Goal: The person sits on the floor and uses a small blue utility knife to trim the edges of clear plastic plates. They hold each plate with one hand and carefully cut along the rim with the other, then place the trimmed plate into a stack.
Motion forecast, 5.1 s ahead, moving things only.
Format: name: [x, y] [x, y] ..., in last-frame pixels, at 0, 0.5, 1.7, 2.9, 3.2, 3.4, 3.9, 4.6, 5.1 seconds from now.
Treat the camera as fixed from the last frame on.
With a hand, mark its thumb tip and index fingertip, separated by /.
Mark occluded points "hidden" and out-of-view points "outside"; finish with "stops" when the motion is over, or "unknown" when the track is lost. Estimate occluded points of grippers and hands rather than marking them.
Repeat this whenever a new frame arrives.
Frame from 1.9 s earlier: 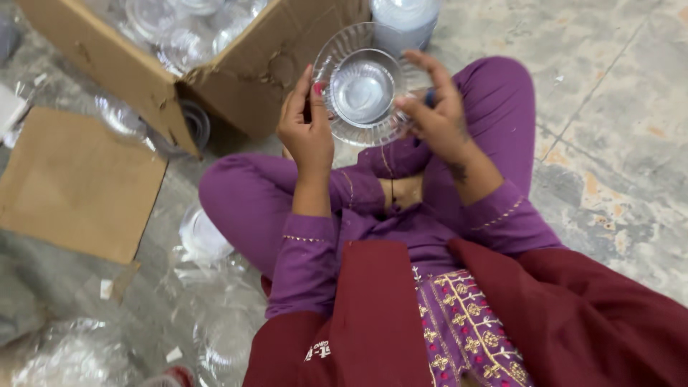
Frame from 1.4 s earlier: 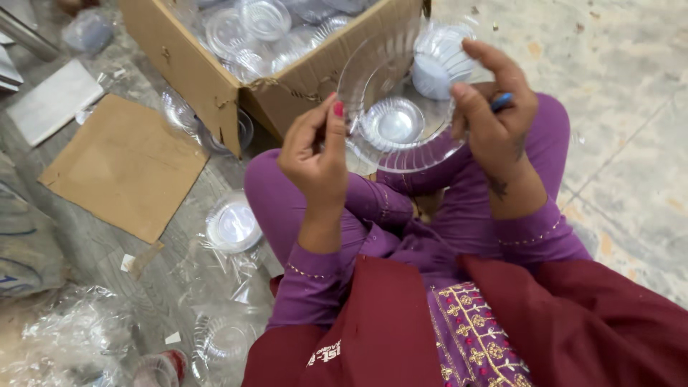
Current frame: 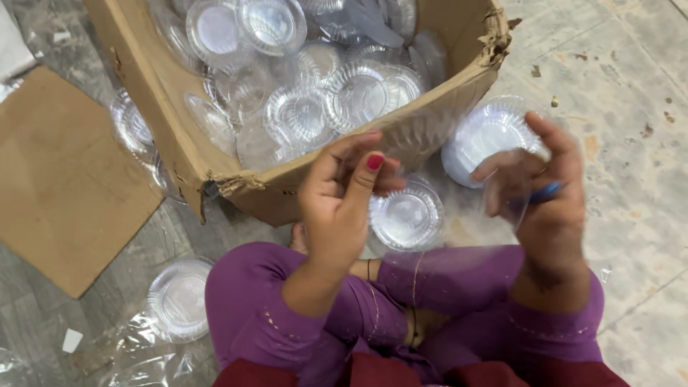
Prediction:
clear ribbed plastic plate: [451, 183] [422, 278] [394, 276] [387, 291] [386, 287] [386, 284] [386, 269] [378, 258] [378, 252]
small blue utility knife: [541, 195] [502, 201] [457, 216] [456, 250] [453, 246] [455, 243] [463, 241] [448, 229] [453, 228]
left hand: [376, 159]/[380, 137] [428, 236]/[415, 225] [413, 231]/[402, 224] [415, 248]/[404, 241] [414, 241]/[400, 234] [413, 236]/[400, 230] [403, 216]/[390, 214] [399, 214]/[385, 218] [396, 207]/[381, 207]
right hand: [528, 190]/[527, 122] [518, 207]/[483, 186] [446, 195]/[433, 216] [512, 345]/[457, 262] [501, 332]/[431, 251] [497, 322]/[444, 258] [480, 288]/[467, 258] [482, 324]/[454, 246] [485, 313]/[458, 244]

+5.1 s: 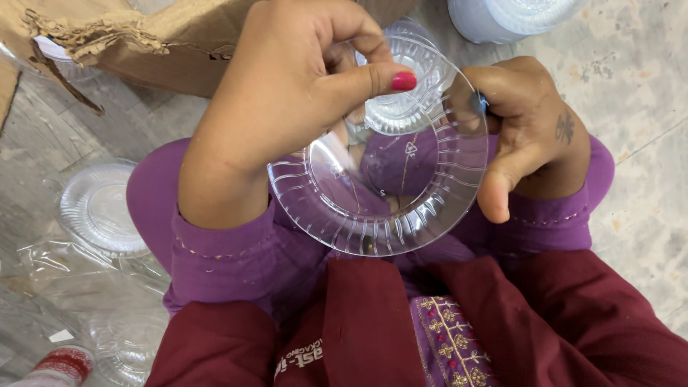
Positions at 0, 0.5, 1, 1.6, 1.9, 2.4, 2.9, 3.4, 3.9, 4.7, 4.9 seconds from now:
clear ribbed plastic plate: [377, 145] [381, 124] [379, 127] [376, 119] [369, 102] [372, 103] [376, 104] [369, 87] [362, 73] [366, 58] [368, 56]
small blue utility knife: [482, 102] [493, 100] [484, 83] [485, 80] [484, 81] [486, 87] [487, 80] [480, 78] [475, 76] [475, 64] [476, 67]
left hand: [409, 72]/[382, 72] [403, 42]/[376, 44] [394, 58]/[375, 48] [388, 34]/[365, 45] [367, 18]/[347, 53] [369, 25]/[349, 56] [372, 19]/[354, 55] [331, 15]/[333, 43] [315, 9]/[322, 41] [305, 6]/[316, 36] [307, 5]/[318, 35]
right hand: [512, 215]/[481, 124] [522, 180]/[489, 120] [498, 219]/[482, 105] [491, 197]/[454, 80] [484, 165]/[475, 102] [484, 182]/[473, 103] [494, 173]/[475, 95] [478, 140]/[468, 94] [471, 113]/[462, 86] [445, 138]/[463, 64] [445, 127]/[463, 66]

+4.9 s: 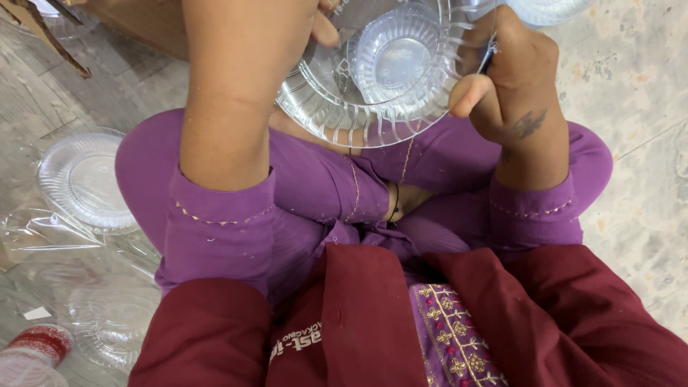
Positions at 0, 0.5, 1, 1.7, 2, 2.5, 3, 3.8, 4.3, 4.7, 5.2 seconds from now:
clear ribbed plastic plate: [380, 32] [382, 14] [397, 6] outside outside outside outside stops
small blue utility knife: [490, 52] [486, 45] [496, 34] [530, 18] [524, 68] [521, 54] [457, 24] [432, 71] [436, 72] [440, 11] [458, 54]
clear ribbed plastic plate: hidden hidden [324, 90] [324, 90] [324, 90] [324, 90] [324, 90] [341, 103] [348, 87] [393, 52] [420, 108]
short stack of clear plates: [401, 61] [401, 61] [401, 61] [401, 61] [401, 61] [401, 61] [401, 61] [411, 61] [411, 64] [421, 73] [421, 73]
left hand: outside/[329, 5] outside outside outside outside [309, 53]/[280, 45] [294, 63]/[274, 57] [289, 48]/[277, 37] [273, 31]/[272, 31] [313, 21]/outside [338, 18]/outside
right hand: [455, 112]/[474, 51] [444, 131]/[482, 35] [449, 101]/[486, 27] outside/[506, 5] [507, 35]/[507, 47] outside/[549, 9] [439, 20]/[454, 20] [409, 70]/[405, 49] [415, 69]/[406, 59] [435, 26]/[439, 18] [427, 46]/[417, 32]

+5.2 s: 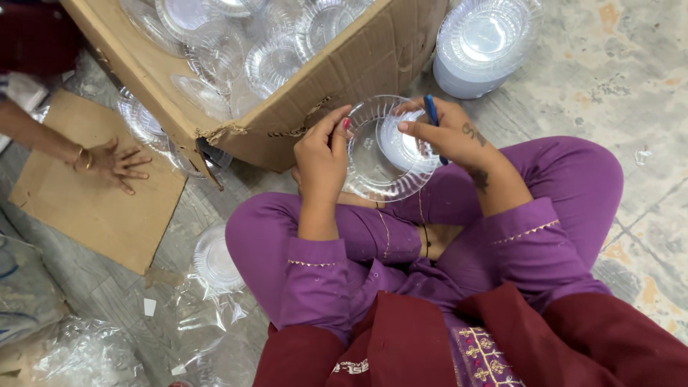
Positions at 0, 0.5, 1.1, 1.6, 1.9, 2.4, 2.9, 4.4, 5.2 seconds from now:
small blue utility knife: [433, 116] [469, 110] [443, 103] [468, 94] [448, 103] [454, 99] [514, 78] [509, 86] [427, 124]
clear ribbed plastic plate: [389, 148] [401, 104] [389, 127] [407, 123] [387, 121] [400, 137] [430, 87] [424, 90] [373, 170]
left hand: [341, 120]/[342, 106] [361, 122]/[345, 97] [349, 119]/[349, 92] [362, 117]/[367, 104] [352, 118]/[341, 92] [363, 117]/[361, 96] [395, 116]/[384, 94] [380, 114]/[376, 102] [352, 109]/[355, 128]
right hand: [407, 118]/[401, 113] [448, 95]/[441, 91] [414, 115]/[410, 102] [434, 94]/[432, 85] [424, 107]/[422, 87] [425, 105]/[421, 91] [484, 68]/[492, 52] [474, 74]/[485, 53] [431, 110]/[409, 117]

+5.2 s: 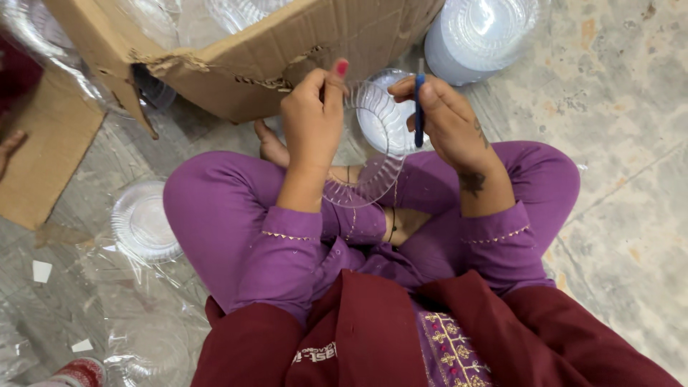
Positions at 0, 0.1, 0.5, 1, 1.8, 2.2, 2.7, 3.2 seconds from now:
small blue utility knife: [419, 102] [417, 109] [414, 133] [417, 139] [412, 148] [400, 145] [384, 151] [384, 143]
clear ribbed plastic plate: [353, 143] [358, 153] [374, 179] [373, 179] [367, 181] [364, 181] [337, 169] [342, 168]
left hand: [338, 66]/[335, 90] [345, 66]/[343, 97] [398, 97]/[380, 123] [391, 93]/[376, 120] [395, 105]/[376, 126] [390, 107]/[373, 127] [361, 99]/[352, 120] [362, 104]/[352, 118]
right hand: [428, 87]/[400, 90] [415, 94]/[398, 99] [421, 123]/[419, 148] [422, 148]/[416, 150] [412, 214]/[431, 159] [400, 210]/[413, 152] [370, 184]/[395, 155] [373, 179]/[395, 151]

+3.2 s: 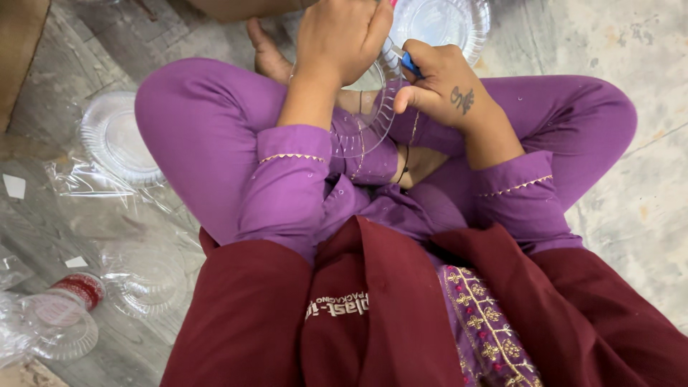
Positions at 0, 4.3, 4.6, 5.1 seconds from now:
small blue utility knife: [409, 62] [446, 65] [489, 32] [496, 26]
clear ribbed plastic plate: [353, 91] [397, 75] [419, 48] [432, 66]
left hand: [387, 3]/[372, 24] outside outside [432, 34]/[438, 26]
right hand: [391, 108]/[419, 74] [431, 75]/[444, 74] [463, 21]/[466, 28] [484, 16]/outside

